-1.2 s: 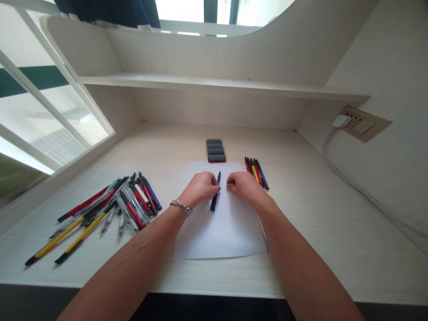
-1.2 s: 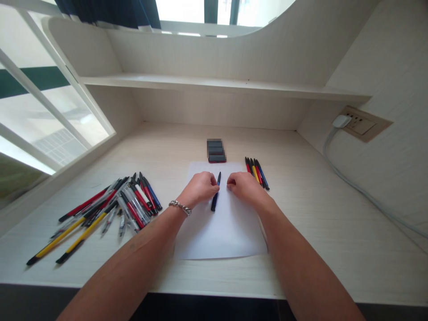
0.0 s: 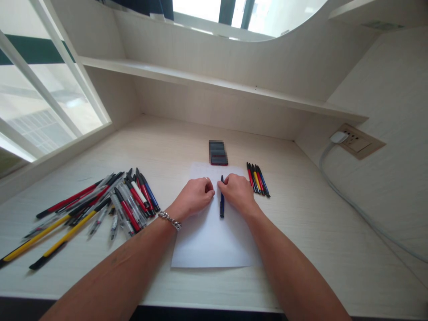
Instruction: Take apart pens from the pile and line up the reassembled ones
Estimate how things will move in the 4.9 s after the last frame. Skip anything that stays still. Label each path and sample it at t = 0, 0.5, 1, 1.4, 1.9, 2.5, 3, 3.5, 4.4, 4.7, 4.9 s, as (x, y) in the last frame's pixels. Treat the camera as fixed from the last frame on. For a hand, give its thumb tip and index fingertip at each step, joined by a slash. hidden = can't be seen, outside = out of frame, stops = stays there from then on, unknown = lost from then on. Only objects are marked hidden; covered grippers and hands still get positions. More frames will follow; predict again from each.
blue pen barrel: (222, 201) (224, 193) (218, 181) (216, 181) (215, 180) (217, 180) (218, 180) (217, 181) stops
left hand: (214, 191)/(213, 193) (226, 187)/(225, 192) (219, 184)/(217, 182) (213, 182)/(215, 180) (213, 182)/(214, 180) (213, 181)/(214, 183) (213, 181)/(213, 184) (214, 181)/(213, 182) (215, 182)/(214, 186) stops
right hand: (222, 183)/(226, 186) (225, 172)/(223, 178) (233, 168)/(229, 172) (229, 177)/(230, 192) (227, 177)/(227, 188) (227, 177)/(230, 188) (227, 183)/(226, 180) (225, 186)/(225, 178) (227, 184)/(227, 183) (226, 187)/(228, 183) (228, 180)/(227, 181)

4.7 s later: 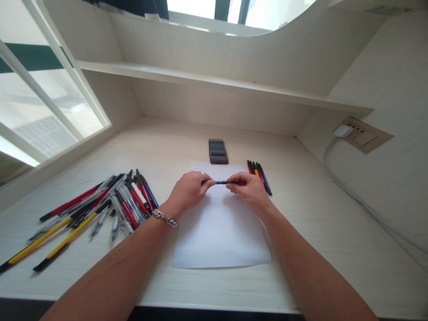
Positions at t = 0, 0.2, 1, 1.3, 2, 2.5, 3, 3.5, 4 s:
blue pen barrel: (218, 182) (218, 183) (218, 182) (218, 183) (219, 183) (219, 183) (219, 184) (216, 187) (210, 187)
left hand: (215, 181)/(213, 185) (215, 183)/(215, 182) (215, 180)/(212, 186) (215, 183)/(214, 184) (216, 181)/(213, 187) (216, 182)/(214, 183) (215, 183)/(214, 189) (221, 188)/(223, 185) (218, 186)/(218, 189)

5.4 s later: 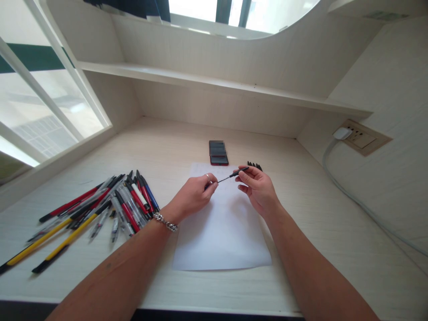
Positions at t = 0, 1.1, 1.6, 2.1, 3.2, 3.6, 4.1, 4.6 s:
blue pen barrel: (209, 185) (200, 180) (202, 181) (205, 182) (200, 181) (201, 182) (204, 182) (199, 177)
black pen grip tip: (239, 171) (223, 174) stops
thin ink refill: (223, 179) (214, 177) (216, 180) (219, 182) (214, 180) (216, 181) (219, 182) (222, 182)
small metal spring: hidden hidden hidden hidden hidden (226, 173) (220, 180) (220, 180)
left hand: (217, 184)/(217, 189) (207, 180)/(209, 181) (209, 182)/(210, 183) (211, 184)/(212, 185) (206, 182)/(208, 183) (208, 184)/(209, 184) (212, 186)/(214, 183) (202, 179)/(208, 175)
right hand: (240, 172)/(240, 168) (226, 175)/(222, 174) (227, 176)/(224, 170) (227, 180)/(222, 179) (224, 181)/(220, 184) (229, 174)/(225, 173) (227, 183)/(222, 183) (233, 183)/(229, 184)

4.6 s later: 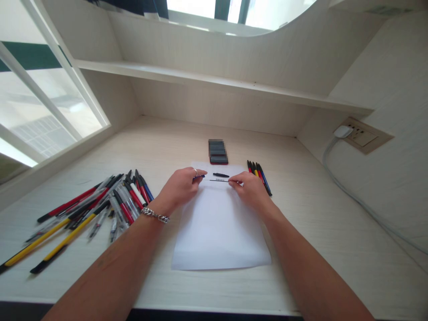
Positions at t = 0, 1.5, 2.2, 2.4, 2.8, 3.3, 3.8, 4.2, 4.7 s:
blue pen barrel: (199, 177) (212, 183) (211, 179) (210, 181) (204, 175) (204, 175) (206, 176) (212, 180) (216, 191)
left hand: (202, 178)/(207, 174) (212, 186)/(214, 182) (213, 179)/(210, 176) (209, 182)/(210, 178) (203, 175)/(206, 174) (204, 175)/(207, 174) (204, 176)/(208, 175) (212, 181)/(216, 179) (217, 193)/(220, 191)
right hand: (232, 182)/(228, 183) (229, 183)/(224, 182) (224, 184)/(222, 181) (225, 186)/(224, 181) (227, 185)/(221, 183) (222, 189)/(214, 182) (222, 190)/(214, 184) (225, 184)/(223, 177) (230, 191)/(223, 192)

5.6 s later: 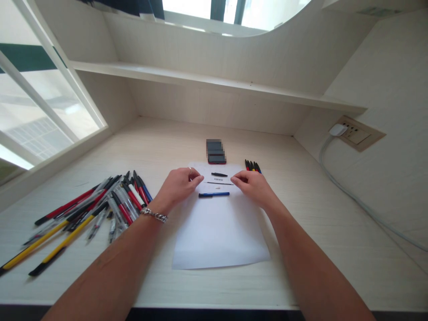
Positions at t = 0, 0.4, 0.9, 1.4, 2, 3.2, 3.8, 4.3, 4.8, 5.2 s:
blue pen barrel: (214, 194) (214, 194) (216, 193) (202, 178) (209, 181) (214, 181) (214, 182) (207, 171) stops
small white pen clicker piece: (218, 188) (218, 188) (218, 188) (221, 184) (225, 179) (226, 176) hidden hidden hidden hidden
left hand: (203, 177)/(202, 181) (189, 175)/(188, 175) (218, 195)/(216, 192) (202, 180)/(202, 181) (207, 182)/(207, 183) (213, 183)/(213, 184) (215, 183)/(214, 183) (210, 171)/(208, 172) (208, 170)/(210, 170) (209, 174)/(208, 174)
right hand: (233, 178)/(232, 184) (244, 177)/(238, 177) (236, 179)/(230, 180) (223, 186)/(219, 184) (229, 177)/(225, 177) (228, 177)/(224, 176) (225, 179)/(220, 171) (229, 182)/(225, 181) (228, 183)/(226, 187) (228, 185)/(226, 188)

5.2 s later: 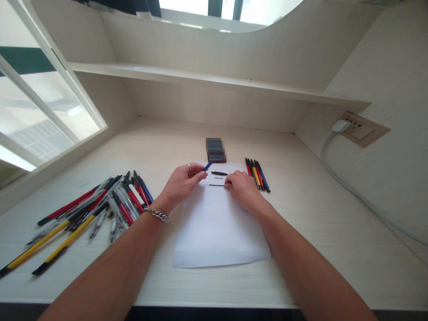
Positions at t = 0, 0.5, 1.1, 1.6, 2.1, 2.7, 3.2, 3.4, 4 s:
blue pen barrel: (205, 169) (203, 174) (206, 179) (209, 181) (205, 177) stops
thin ink refill: (219, 185) (229, 171) (225, 177) (223, 179) (222, 175) stops
small metal spring: (218, 177) (218, 177) (218, 177) (218, 177) (218, 177) (218, 179) (231, 172) stops
left hand: (208, 173)/(208, 172) (203, 177)/(206, 175) (205, 181)/(209, 179) (207, 183)/(214, 182) (202, 180)/(209, 178) (200, 180)/(206, 178) stops
right hand: (228, 184)/(227, 187) (239, 171)/(234, 174) (237, 174)/(230, 178) (227, 178)/(224, 180) (239, 165)/(234, 164) (222, 178)/(220, 180) (237, 172)/(234, 174) stops

